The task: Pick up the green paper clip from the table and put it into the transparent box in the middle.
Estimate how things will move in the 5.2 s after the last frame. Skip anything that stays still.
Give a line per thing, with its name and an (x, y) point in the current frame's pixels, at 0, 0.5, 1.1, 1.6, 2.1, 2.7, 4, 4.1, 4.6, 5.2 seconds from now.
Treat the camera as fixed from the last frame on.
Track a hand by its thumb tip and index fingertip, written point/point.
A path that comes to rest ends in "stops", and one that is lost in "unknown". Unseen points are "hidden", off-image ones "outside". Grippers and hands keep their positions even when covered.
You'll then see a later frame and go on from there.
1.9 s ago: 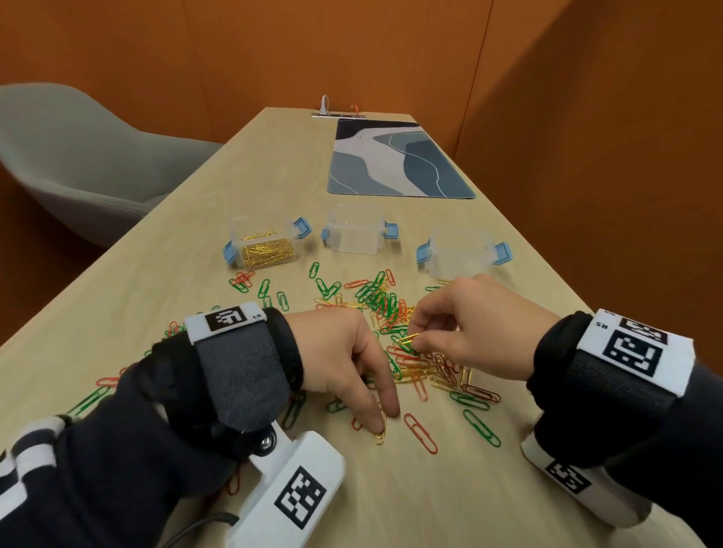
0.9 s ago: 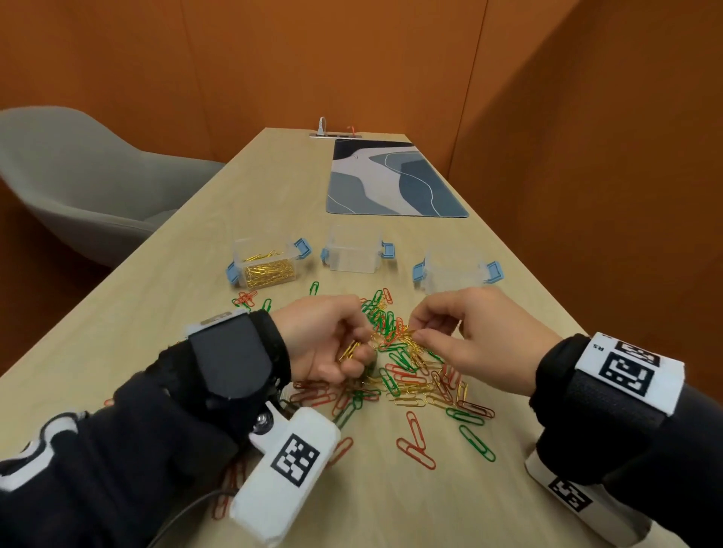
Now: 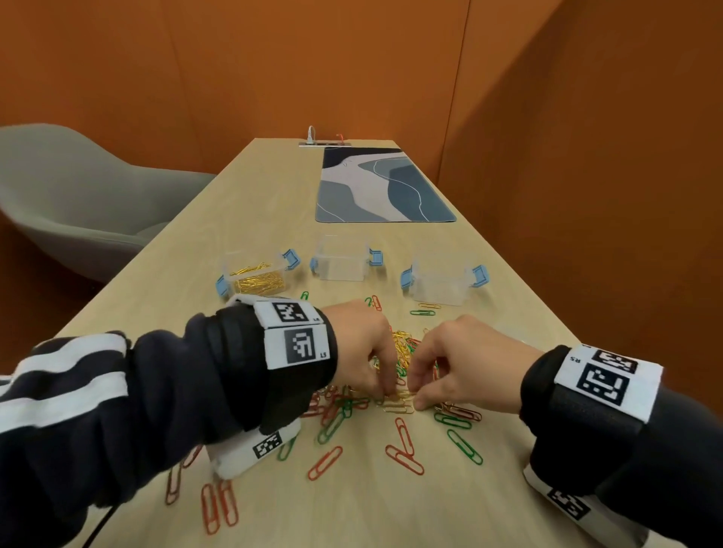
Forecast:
bunch of gold paper clips: hidden hidden hidden (370, 361) (242, 250) hidden hidden hidden hidden hidden
left hand: (394, 392)/(406, 387) (415, 408)/(413, 379) (402, 400)/(384, 391) (394, 328)/(397, 358) (268, 228)/(269, 240) (357, 393)/(367, 377) (287, 340)/(295, 338) (294, 347)/(303, 340) (304, 372)/(319, 367) (312, 391)/(329, 373)
right hand: (403, 401)/(402, 389) (406, 402)/(412, 388) (412, 394)/(415, 398) (374, 338)/(370, 335) (399, 352)/(400, 357) (383, 400)/(384, 387) (335, 362)/(325, 353) (332, 377)/(325, 367) (341, 334)/(341, 336) (332, 385)/(332, 376)

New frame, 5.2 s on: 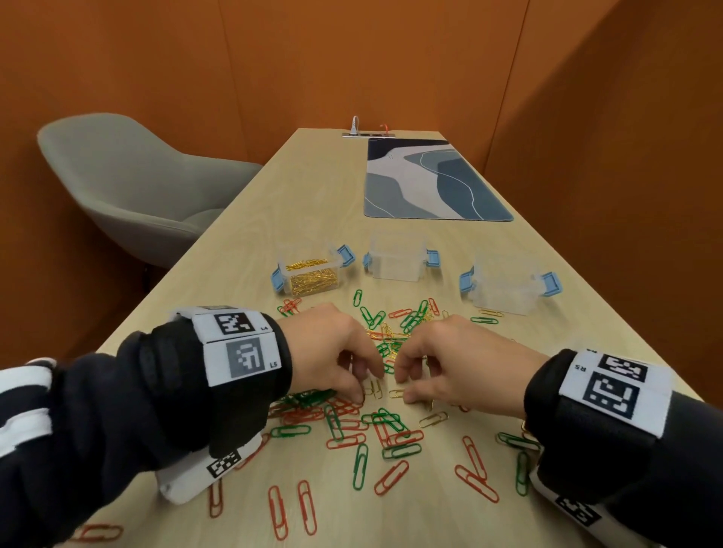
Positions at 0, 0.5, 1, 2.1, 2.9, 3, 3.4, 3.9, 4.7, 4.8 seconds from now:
bunch of gold paper clips: hidden hidden (422, 418) (430, 396) (380, 356) (366, 354) hidden hidden hidden hidden
left hand: (373, 398)/(388, 379) (376, 392)/(374, 390) (366, 381)/(368, 377) (369, 395)/(370, 392) (365, 347)/(381, 367) (382, 343)/(398, 364) (319, 226)/(316, 241) (414, 364)/(426, 346) (405, 399)/(412, 385) (406, 398)/(408, 390)
right hand: (394, 394)/(392, 383) (423, 378)/(414, 381) (419, 415)/(419, 420) (430, 387)/(418, 388) (390, 356)/(390, 354) (368, 355)/(370, 346) (466, 362)/(457, 315) (465, 364)/(440, 363) (420, 409)/(413, 388) (430, 392)/(429, 397)

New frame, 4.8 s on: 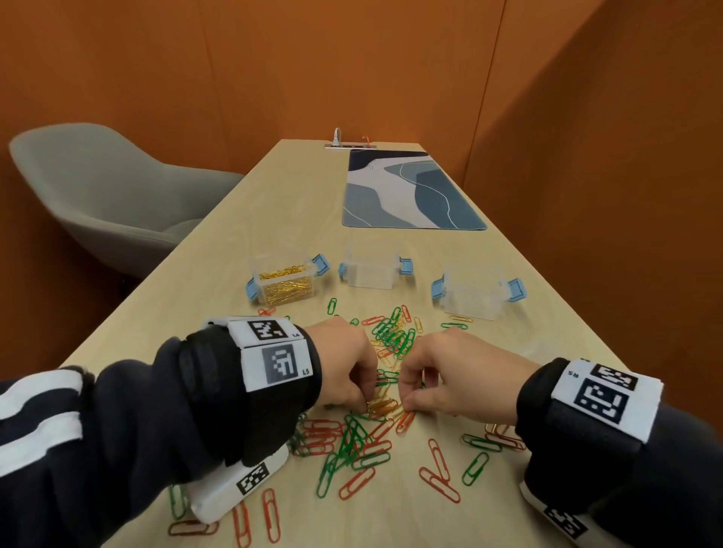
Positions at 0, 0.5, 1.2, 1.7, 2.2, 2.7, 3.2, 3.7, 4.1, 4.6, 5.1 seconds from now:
bunch of gold paper clips: hidden (332, 366) (334, 350) (335, 340) (335, 357) hidden hidden hidden hidden hidden hidden
left hand: (375, 403)/(377, 395) (347, 349)/(359, 365) (363, 374)/(360, 377) (338, 340)/(326, 348) (370, 332)/(368, 359) (376, 361)/(369, 371) (373, 384)/(366, 382) (359, 333)/(355, 327) (381, 355)/(379, 368) (409, 380)/(395, 365) (474, 417)/(474, 404)
right hand: (397, 397)/(397, 402) (390, 413)/(389, 406) (410, 376)/(397, 390) (411, 378)/(405, 392) (422, 362)/(434, 383) (422, 401)/(420, 400) (431, 400)/(428, 394) (433, 368)/(451, 371) (451, 354)/(461, 366) (500, 389)/(493, 393) (576, 448)/(570, 429)

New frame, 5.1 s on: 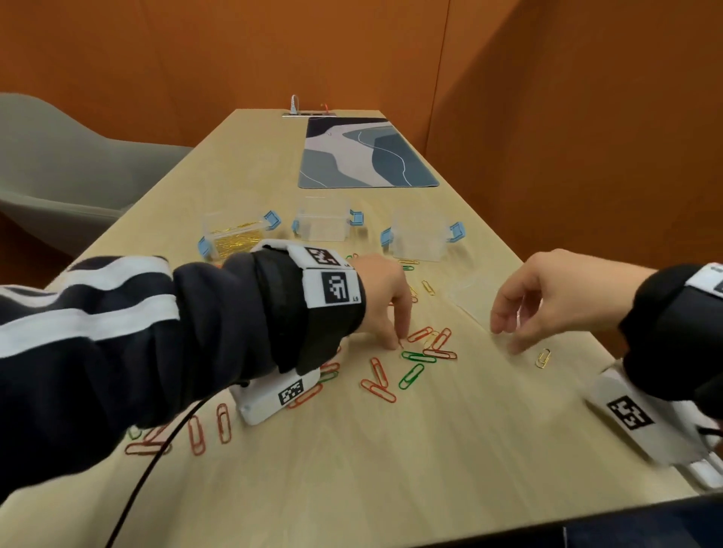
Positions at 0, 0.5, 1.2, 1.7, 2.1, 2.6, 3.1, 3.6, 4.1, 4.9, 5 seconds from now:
bunch of gold paper clips: hidden hidden hidden (352, 240) hidden hidden hidden hidden (360, 253) hidden hidden
green paper clip: (401, 268) (401, 268) (401, 268) (401, 268) (401, 268) (401, 268) (401, 268) (401, 268) (401, 268) (401, 276) (399, 287)
left hand: (411, 337)/(413, 328) (369, 258)/(344, 263) (385, 292)/(378, 285) (370, 242)/(350, 242) (417, 287)/(404, 303) (428, 333)/(433, 332) (405, 300)/(407, 319) (386, 328)/(373, 337) (393, 244)/(376, 245) (401, 264)/(406, 266) (400, 269)/(405, 270)
right hand: (496, 352)/(491, 337) (503, 357)/(512, 351) (452, 346)/(448, 341) (422, 283)/(423, 286) (439, 309)/(421, 304) (446, 313)/(445, 313) (437, 318)/(440, 318) (415, 282)/(390, 279) (414, 287)/(414, 291) (429, 268)/(420, 266) (429, 269)/(420, 267)

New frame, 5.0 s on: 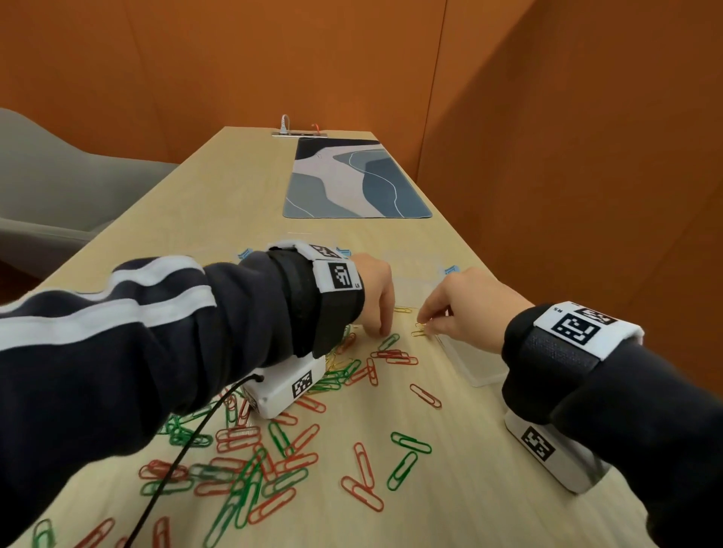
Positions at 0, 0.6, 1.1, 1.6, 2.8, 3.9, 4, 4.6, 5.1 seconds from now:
left hand: (390, 321)/(395, 320) (396, 324)/(397, 311) (390, 313)/(370, 334) (322, 333)/(324, 346) (266, 395)/(271, 377) (284, 361)/(291, 354) (282, 350)/(296, 342) (270, 323)/(271, 326) (320, 366)/(323, 358)
right hand: (421, 323)/(411, 318) (418, 336)/(412, 326) (416, 345)/(422, 353) (316, 343)/(318, 349) (346, 358)/(345, 359) (314, 365)/(311, 355) (312, 371)/(305, 357) (335, 327)/(329, 325) (332, 365)/(331, 353)

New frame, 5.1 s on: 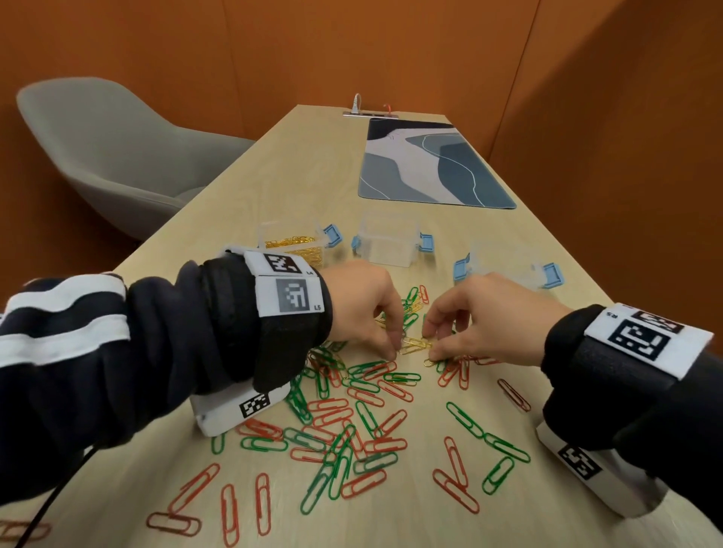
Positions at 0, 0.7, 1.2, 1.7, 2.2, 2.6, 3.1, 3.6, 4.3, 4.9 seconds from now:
bunch of gold paper clips: hidden hidden hidden hidden hidden hidden (383, 343) (293, 251) hidden hidden
left hand: (406, 352)/(407, 344) (380, 280)/(366, 305) (418, 333)/(418, 329) (412, 349)/(407, 341) (393, 366)/(382, 354) (399, 302)/(380, 333) (401, 323)/(412, 346) (316, 185)/(317, 212) (389, 373)/(384, 355) (336, 347)/(350, 341)
right hand: (419, 352)/(417, 340) (426, 347)/(425, 350) (431, 353)/(435, 354) (444, 316)/(436, 314) (434, 335)/(424, 331) (434, 332)/(433, 345) (386, 321)/(388, 326) (391, 378)/(400, 372) (388, 379)/(390, 364) (391, 353)/(358, 352)

